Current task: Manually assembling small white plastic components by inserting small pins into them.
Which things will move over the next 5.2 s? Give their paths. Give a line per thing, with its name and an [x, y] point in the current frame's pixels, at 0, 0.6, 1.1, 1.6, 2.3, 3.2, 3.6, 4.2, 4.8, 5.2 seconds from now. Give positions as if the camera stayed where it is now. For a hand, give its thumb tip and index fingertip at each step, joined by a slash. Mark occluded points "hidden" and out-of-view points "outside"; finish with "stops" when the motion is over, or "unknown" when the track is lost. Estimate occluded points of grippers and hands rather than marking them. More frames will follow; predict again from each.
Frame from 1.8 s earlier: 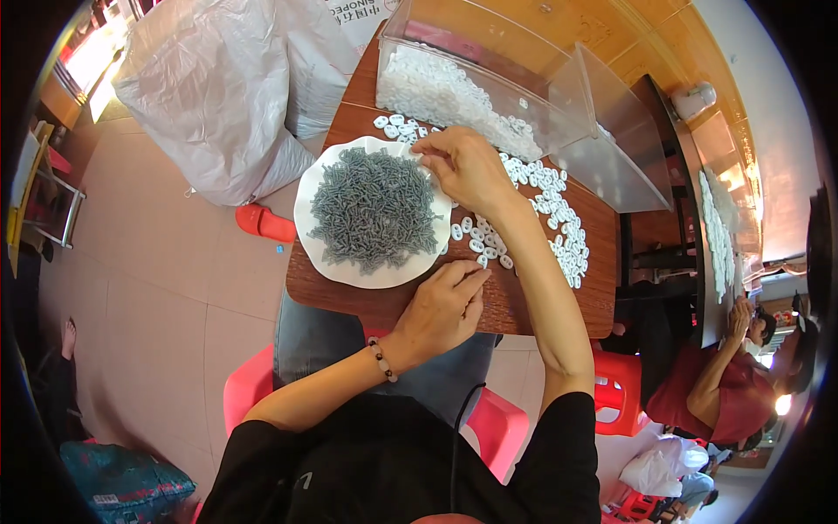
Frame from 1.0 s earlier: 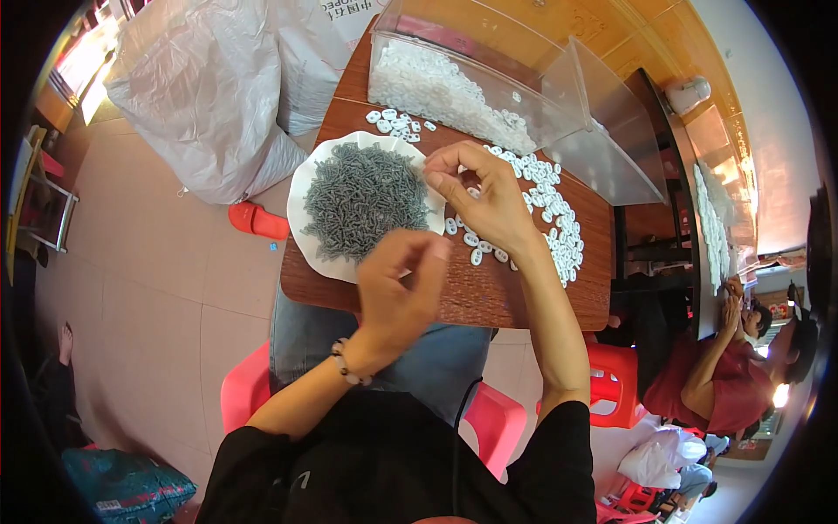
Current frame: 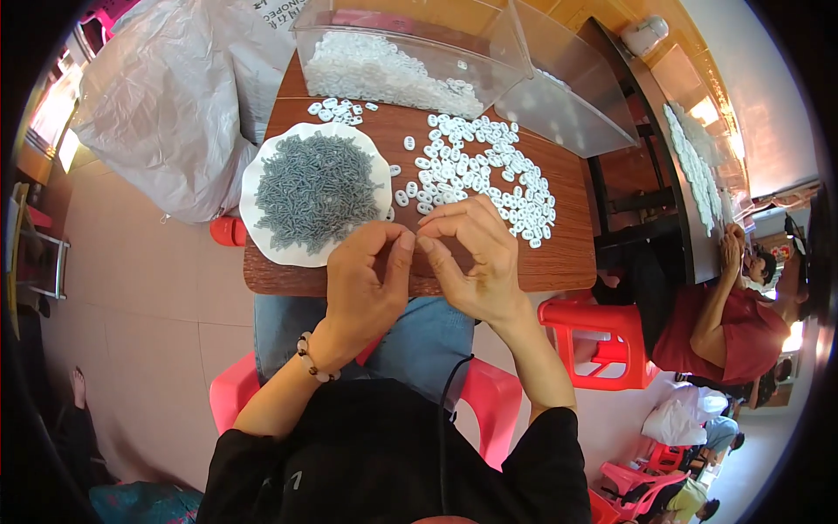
white oval plastic insert: hidden hidden hidden hidden hidden hidden hidden [463, 196] [423, 291] [428, 297]
left hand: [408, 237]/[404, 245] [309, 174]/[318, 194] [390, 267]/[392, 280] [395, 303]/[397, 311] [387, 297]/[387, 313] [376, 290]/[377, 306] [374, 288]/[376, 304] [376, 288]/[378, 302] [414, 285]/[421, 297] [416, 282]/[424, 294]
right hand: [431, 238]/[433, 232] [352, 185]/[353, 174] [404, 282]/[407, 268] [416, 311]/[416, 302] [428, 140]/[421, 128] [510, 186]/[512, 165] [467, 201]/[459, 188] [469, 191]/[468, 188] [432, 291]/[432, 281] [435, 302]/[438, 294]

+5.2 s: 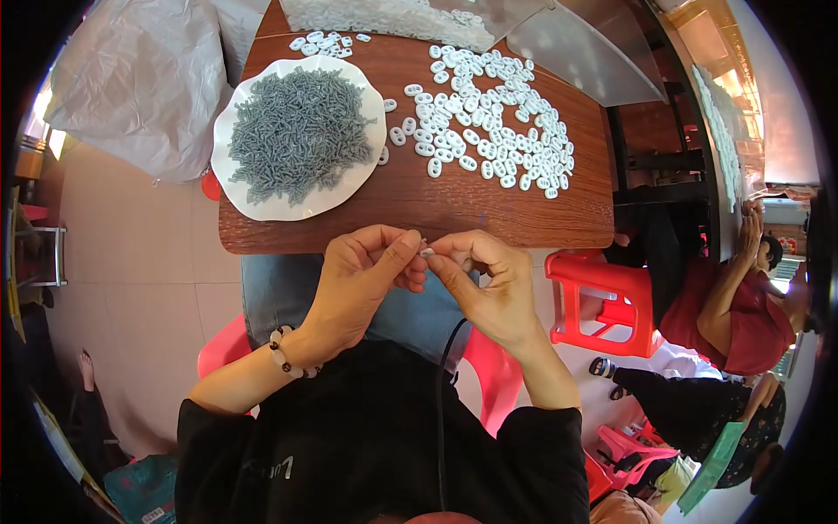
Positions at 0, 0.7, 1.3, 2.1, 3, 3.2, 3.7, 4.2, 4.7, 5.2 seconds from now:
white oval plastic insert: [427, 253] [444, 257] [431, 254] [436, 253] [490, 236] [491, 232] [472, 254] [464, 257] [462, 256] [457, 255]
white oval plastic shell: [435, 166] [435, 166] [435, 166] [435, 166] [436, 169] [444, 189] [440, 242] [445, 249] stops
small grey spring pin: hidden hidden hidden [430, 258] [480, 234] [481, 230] [461, 251] [454, 255] [454, 255] hidden
left hand: [413, 235]/[422, 249] [426, 256]/[428, 262] [424, 257]/[423, 263] [425, 248]/[427, 259] [431, 181]/[429, 163] [443, 196]/[435, 181] [427, 235]/[444, 237] [432, 242]/[448, 245] [433, 248]/[444, 243] [434, 251]/[444, 246]
right hand: [435, 258]/[439, 249] [453, 255]/[452, 260] [439, 259]/[439, 265] [443, 254]/[441, 260] [500, 233]/[494, 241] [502, 230]/[494, 236] [481, 250]/[481, 260] [473, 255]/[474, 265] [469, 255]/[472, 266] [461, 258]/[464, 265]

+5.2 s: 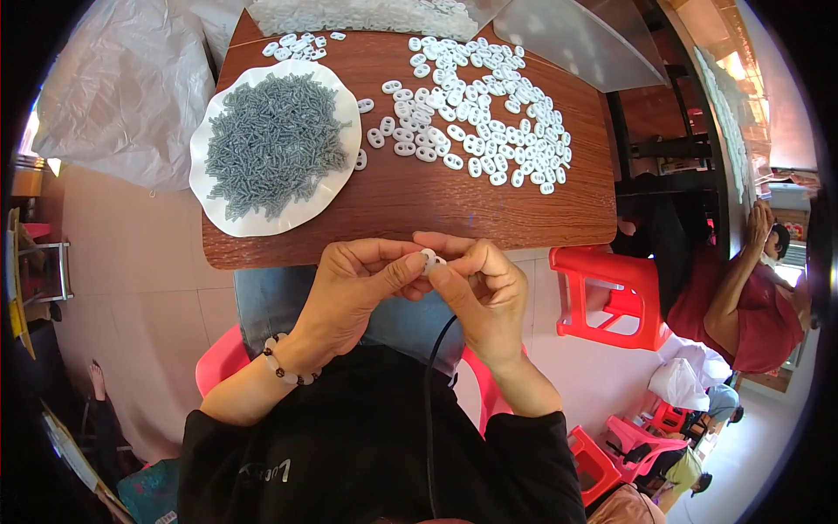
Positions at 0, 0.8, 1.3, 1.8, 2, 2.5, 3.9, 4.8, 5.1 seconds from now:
white oval plastic insert: [440, 263] [443, 291] [441, 298] [442, 309] [440, 297] [442, 259] hidden hidden hidden
white oval plastic shell: [428, 261] [437, 301] [436, 305] [436, 314] [435, 300] [436, 262] hidden hidden hidden
left hand: [415, 260]/[428, 253] [423, 289]/[435, 291] [428, 297]/[436, 297] [434, 305]/[442, 310] [431, 302]/[440, 302] [427, 255]/[440, 270] [418, 252]/[434, 267] [400, 258]/[411, 277] [400, 255]/[414, 276]
right hand: [444, 266]/[447, 274] [440, 321]/[420, 271] [431, 326]/[415, 270] [432, 329]/[419, 284] [432, 313]/[417, 281] [448, 269]/[416, 236] [644, 14]/[641, 5] [481, 109]/[481, 98] [479, 112]/[477, 101]

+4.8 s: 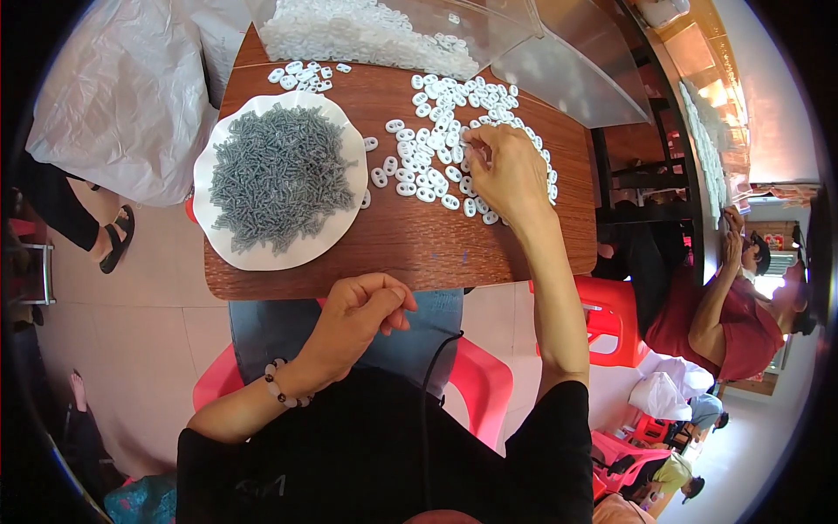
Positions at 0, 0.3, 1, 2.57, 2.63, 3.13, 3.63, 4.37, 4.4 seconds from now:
white oval plastic insert: hidden hidden [418, 282] [416, 260] [411, 254] [384, 230] [352, 201] hidden hidden
left hand: [400, 293]/[410, 311] [401, 290]/[413, 310] [413, 291]/[411, 282] [282, 176]/[280, 171] [280, 172]/[278, 168] [282, 175]/[281, 150] [280, 182]/[285, 155] [303, 199]/[305, 165] [304, 198]/[309, 165]
right hand: [476, 149]/[476, 138] [475, 151]/[472, 140] [426, 293]/[418, 275] [417, 264]/[416, 260] [415, 259]/[411, 254] [339, 199]/[331, 196] [304, 193]/[307, 192] [319, 198]/[320, 195] [319, 197]/[321, 194]

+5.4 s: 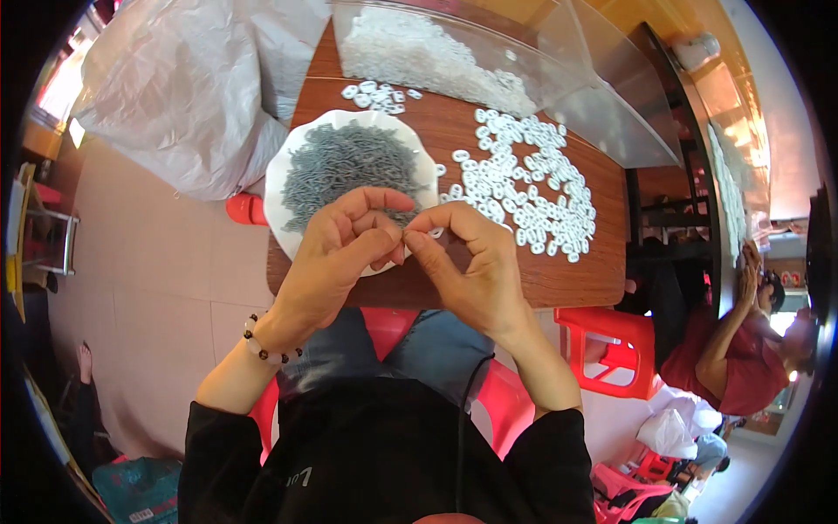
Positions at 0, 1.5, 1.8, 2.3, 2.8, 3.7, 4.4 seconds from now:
white oval plastic insert: [436, 233] [491, 304] [489, 304] [481, 306] [496, 298] [551, 289] [512, 315]
white oval plastic shell: [505, 231] [505, 231] [505, 231] [505, 231] [505, 231] [512, 245] [481, 297]
small grey spring pin: hidden hidden [479, 306] [482, 301] [486, 296] [543, 284] [502, 313]
right hand: [417, 243]/[419, 234] [496, 308]/[493, 307] [494, 306]/[494, 312] [483, 312]/[485, 314] [499, 302]/[495, 305] [555, 291]/[552, 295] [519, 315]/[513, 318]

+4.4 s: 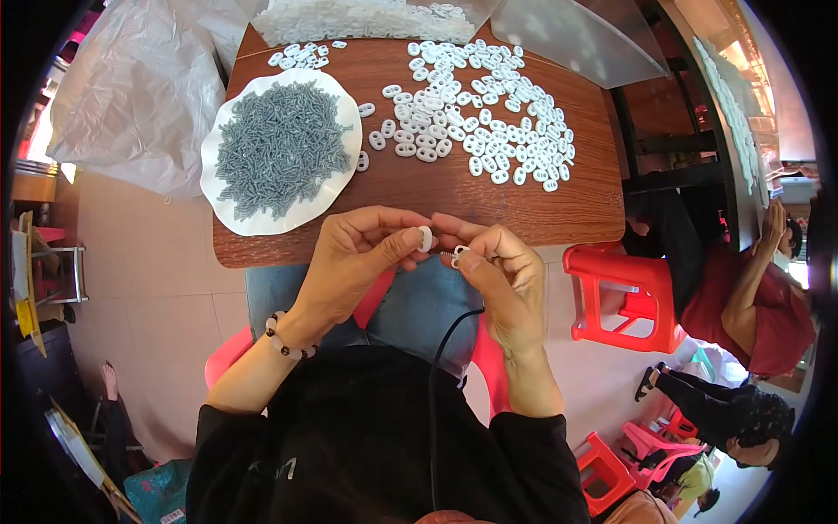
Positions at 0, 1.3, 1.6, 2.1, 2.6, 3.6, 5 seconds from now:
white oval plastic insert: [460, 255] [456, 264] [448, 259] [448, 257] [449, 257] [444, 255] [433, 283]
white oval plastic shell: [424, 238] [423, 247] [424, 248] [425, 248] [426, 248] [429, 251] [430, 294]
left hand: [417, 235]/[423, 218] [411, 239]/[428, 246] [412, 239]/[427, 248] unknown
right hand: [469, 254]/[463, 259] [461, 263]/[461, 268] [454, 261]/[455, 266] [452, 259]/[455, 267] [450, 260]/[455, 266] [447, 261]/[452, 266] [427, 322]/[411, 258]

